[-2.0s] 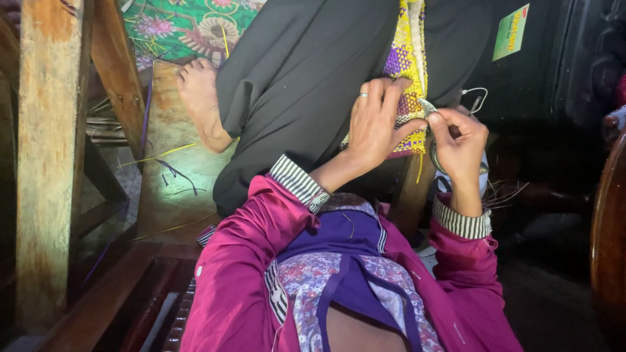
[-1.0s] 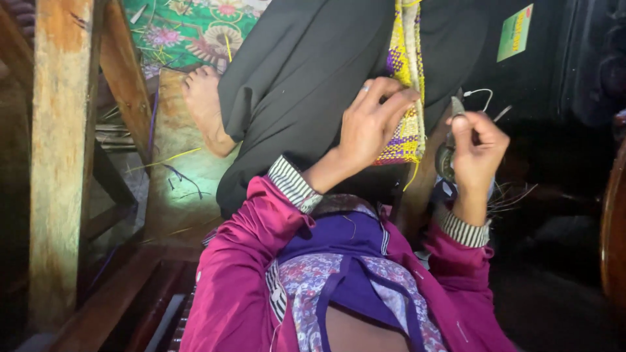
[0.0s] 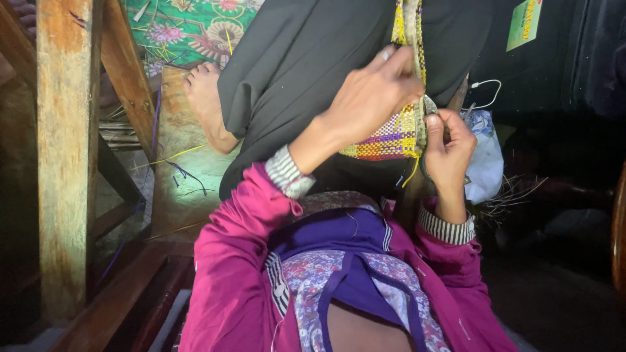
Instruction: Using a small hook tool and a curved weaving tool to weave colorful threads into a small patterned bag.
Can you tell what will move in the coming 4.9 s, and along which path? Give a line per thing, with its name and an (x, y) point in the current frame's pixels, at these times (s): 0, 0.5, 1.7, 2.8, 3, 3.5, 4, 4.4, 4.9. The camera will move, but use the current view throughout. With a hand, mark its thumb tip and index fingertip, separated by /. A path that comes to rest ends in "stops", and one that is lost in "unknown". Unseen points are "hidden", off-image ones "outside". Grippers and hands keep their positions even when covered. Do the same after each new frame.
yellow and purple woven bag: (403, 112) (396, 109) (403, 86) (409, 82) (409, 82) (413, 80) (410, 82) (411, 78) (410, 84)
curved metal weaving tool: (432, 113) (429, 112) (429, 115) (434, 110) (436, 108) (440, 101) (463, 100) (443, 107) (437, 110)
left hand: (413, 97)/(405, 98) (463, 62)/(438, 51) (387, 130)/(395, 127) (412, 103)/(405, 101) (413, 103)/(406, 101) (415, 101)/(411, 93) (411, 102)/(398, 85) (412, 102)/(414, 92) (406, 96)/(402, 93)
right hand: (431, 119)/(427, 118) (427, 120)/(425, 119) (431, 115)/(422, 123) (437, 113)/(432, 120) (436, 108)/(433, 114) (434, 102)/(436, 105) (460, 110)/(460, 103) (443, 107)/(438, 115) (440, 113)/(435, 121)

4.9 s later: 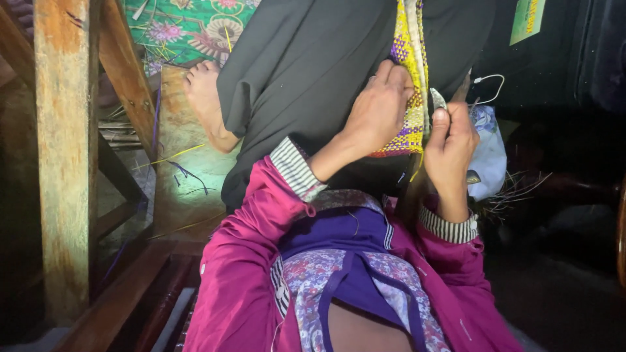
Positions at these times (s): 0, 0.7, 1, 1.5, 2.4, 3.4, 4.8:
yellow and purple woven bag: (414, 80) (412, 82) (408, 77) (410, 78) (407, 78) (406, 80) (408, 91)
curved metal weaving tool: (441, 108) (458, 104) (447, 104) (500, 105) (439, 117) (437, 128) (459, 121)
thin yellow weaving strand: hidden hidden (417, 91) (436, 102) (405, 100) (395, 105) hidden
left hand: (410, 92)/(405, 90) (406, 106)/(403, 99) (407, 103)/(404, 93) (411, 100)/(405, 95) (405, 110)/(396, 102) (410, 109)/(398, 105) (386, 98)/(405, 85)
right hand: (444, 110)/(439, 118) (449, 109)/(443, 117) (426, 91)/(421, 91) (458, 104)/(467, 98) (416, 114)/(410, 100) (439, 118)/(433, 102) (442, 137)/(441, 102)

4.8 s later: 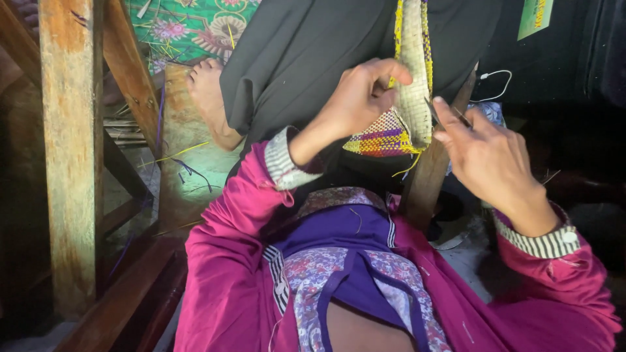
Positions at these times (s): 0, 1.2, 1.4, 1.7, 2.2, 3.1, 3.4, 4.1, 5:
yellow and purple woven bag: (409, 90) (415, 80) stops
curved metal weaving tool: (462, 119) (464, 107) (449, 102) (450, 103) (456, 106) (468, 96) stops
thin yellow weaving strand: hidden (387, 109) (396, 108) (399, 108) (397, 106) (417, 95) (421, 91) (393, 93) (398, 91)
left hand: (386, 97)/(406, 84) (411, 108)/(404, 91) (414, 110)/(407, 91) (421, 111)/(408, 89) (411, 106)/(409, 97) (418, 113)/(406, 89) (423, 116)/(407, 93) (407, 90)/(409, 87) (404, 94)/(404, 91)
right hand: (444, 135)/(442, 100) (434, 102)/(430, 93) (420, 101)/(417, 91) (422, 96)/(419, 91) (424, 105)/(418, 97) (426, 106)/(425, 94) (437, 99)/(429, 101) (429, 91)/(428, 86) (431, 93)/(432, 88)

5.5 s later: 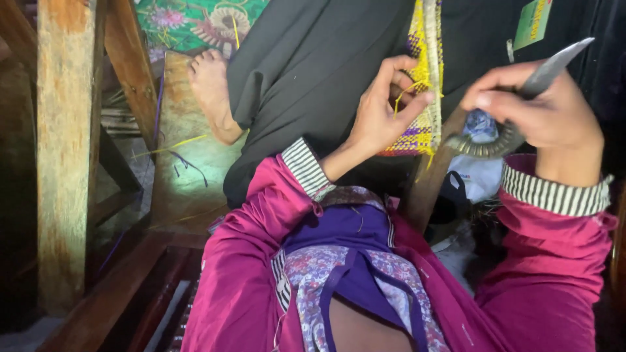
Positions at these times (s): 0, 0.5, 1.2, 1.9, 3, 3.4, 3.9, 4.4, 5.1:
curved metal weaving tool: (518, 103) (470, 85) (486, 85) (471, 94) (468, 98) (468, 103) (461, 99) (462, 95) (478, 106)
thin yellow weaving strand: (416, 88) (408, 88) (419, 86) (433, 84) (428, 85) (429, 84) hidden hidden hidden
left hand: (428, 102)/(413, 67) (409, 90)/(413, 81) (407, 98)/(410, 87) (421, 85)/(422, 75) (413, 88)/(413, 84) (417, 88)/(410, 93) (411, 91)/(411, 91) (420, 89)/(417, 90) (413, 93)/(413, 96)
right hand: (481, 105)/(470, 101) (427, 86)/(430, 79) (446, 84)/(449, 80) (438, 92)/(434, 87) (435, 98)/(434, 90) (434, 100)/(431, 89) (455, 104)/(460, 85) (442, 84)/(431, 78) (477, 108)/(468, 84)

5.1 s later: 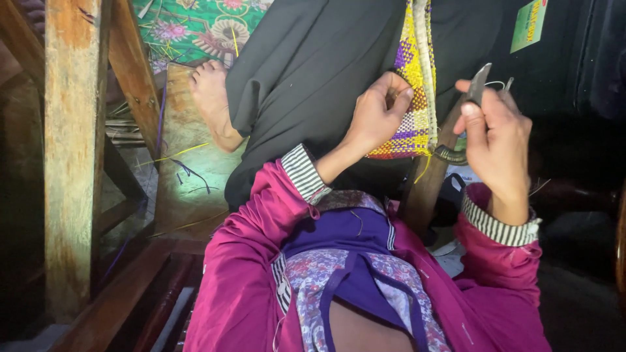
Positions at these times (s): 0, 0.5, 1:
curved metal weaving tool: (469, 108) (445, 107) (441, 103)
right hand: (469, 109)/(459, 86) (446, 106)/(442, 121) (446, 108)/(453, 122)

